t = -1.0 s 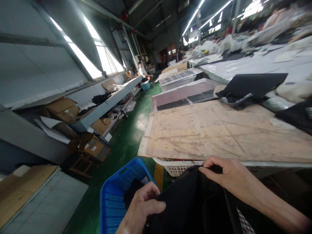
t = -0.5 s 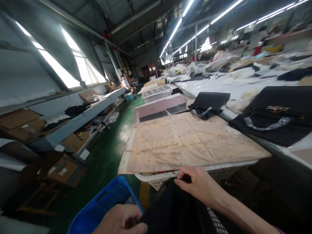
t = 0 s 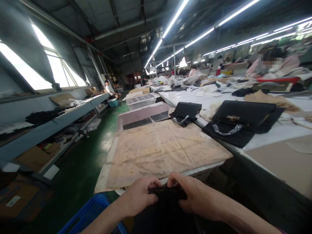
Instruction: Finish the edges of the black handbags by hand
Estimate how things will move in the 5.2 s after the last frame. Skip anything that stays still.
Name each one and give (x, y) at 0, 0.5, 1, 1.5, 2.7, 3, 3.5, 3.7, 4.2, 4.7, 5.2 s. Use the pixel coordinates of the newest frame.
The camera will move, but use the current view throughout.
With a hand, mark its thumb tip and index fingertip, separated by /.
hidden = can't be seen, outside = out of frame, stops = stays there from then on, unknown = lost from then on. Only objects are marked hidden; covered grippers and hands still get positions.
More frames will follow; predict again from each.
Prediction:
black handbag: (166, 213) (179, 219) (183, 223) (185, 229) (187, 223) (187, 222) (187, 223) (188, 223) (188, 224) (188, 219) (186, 217)
left hand: (156, 202)/(163, 194) (166, 206)/(172, 198) (178, 200)/(178, 203) (178, 200)/(175, 199) (181, 209)/(180, 198) (179, 203)/(177, 204) (179, 201)/(176, 206) (179, 200)/(177, 206) (177, 199)/(183, 208) (172, 194)/(174, 200) (174, 198)/(173, 190)
right hand: (183, 203)/(172, 189) (190, 201)/(184, 191) (193, 203)/(186, 191) (182, 209)/(180, 193) (183, 202)/(184, 205) (186, 201)/(182, 201) (184, 200)/(182, 203) (186, 201)/(186, 206) (184, 206)/(183, 205) (181, 197)/(182, 198) (182, 191)/(184, 194)

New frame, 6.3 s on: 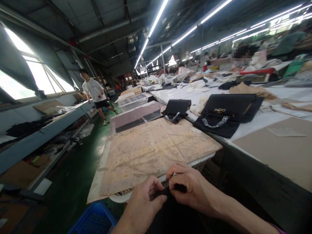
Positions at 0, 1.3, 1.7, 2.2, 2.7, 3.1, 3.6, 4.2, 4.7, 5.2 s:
black handbag: (177, 217) (177, 213) (171, 208) (164, 219) (165, 216) (165, 215) (172, 216) (171, 213) (178, 215) (178, 220)
left hand: (164, 198)/(162, 193) (165, 199)/(161, 193) (159, 233)/(157, 190) (149, 204)/(148, 199) (147, 202)/(149, 204) (146, 197)/(148, 200) (155, 197)/(157, 198) (154, 198)/(158, 198) (164, 194)/(165, 193) (162, 196)/(165, 200)
right hand: (175, 190)/(173, 197) (174, 188)/(171, 180) (169, 185)/(162, 183) (165, 190)/(156, 195) (165, 189)/(158, 194) (164, 190)/(156, 193) (176, 210)/(168, 199) (174, 198)/(167, 194) (174, 198)/(166, 196) (173, 204)/(163, 193)

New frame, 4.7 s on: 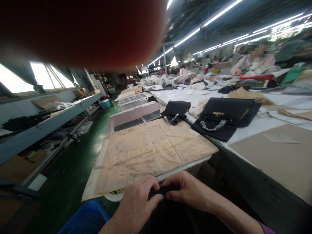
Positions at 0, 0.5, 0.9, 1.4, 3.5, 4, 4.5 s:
black handbag: (171, 215) (171, 221) (173, 226) (170, 211) (158, 218) outside outside
left hand: (158, 194)/(159, 193) (156, 196)/(158, 200) (155, 198)/(156, 203) (154, 196)/(157, 199) (148, 191)/(149, 196) unknown
right hand: (168, 198)/(160, 196) (166, 205)/(157, 193) (164, 204)/(158, 195) (164, 201)/(157, 198) (167, 177)/(166, 176) unknown

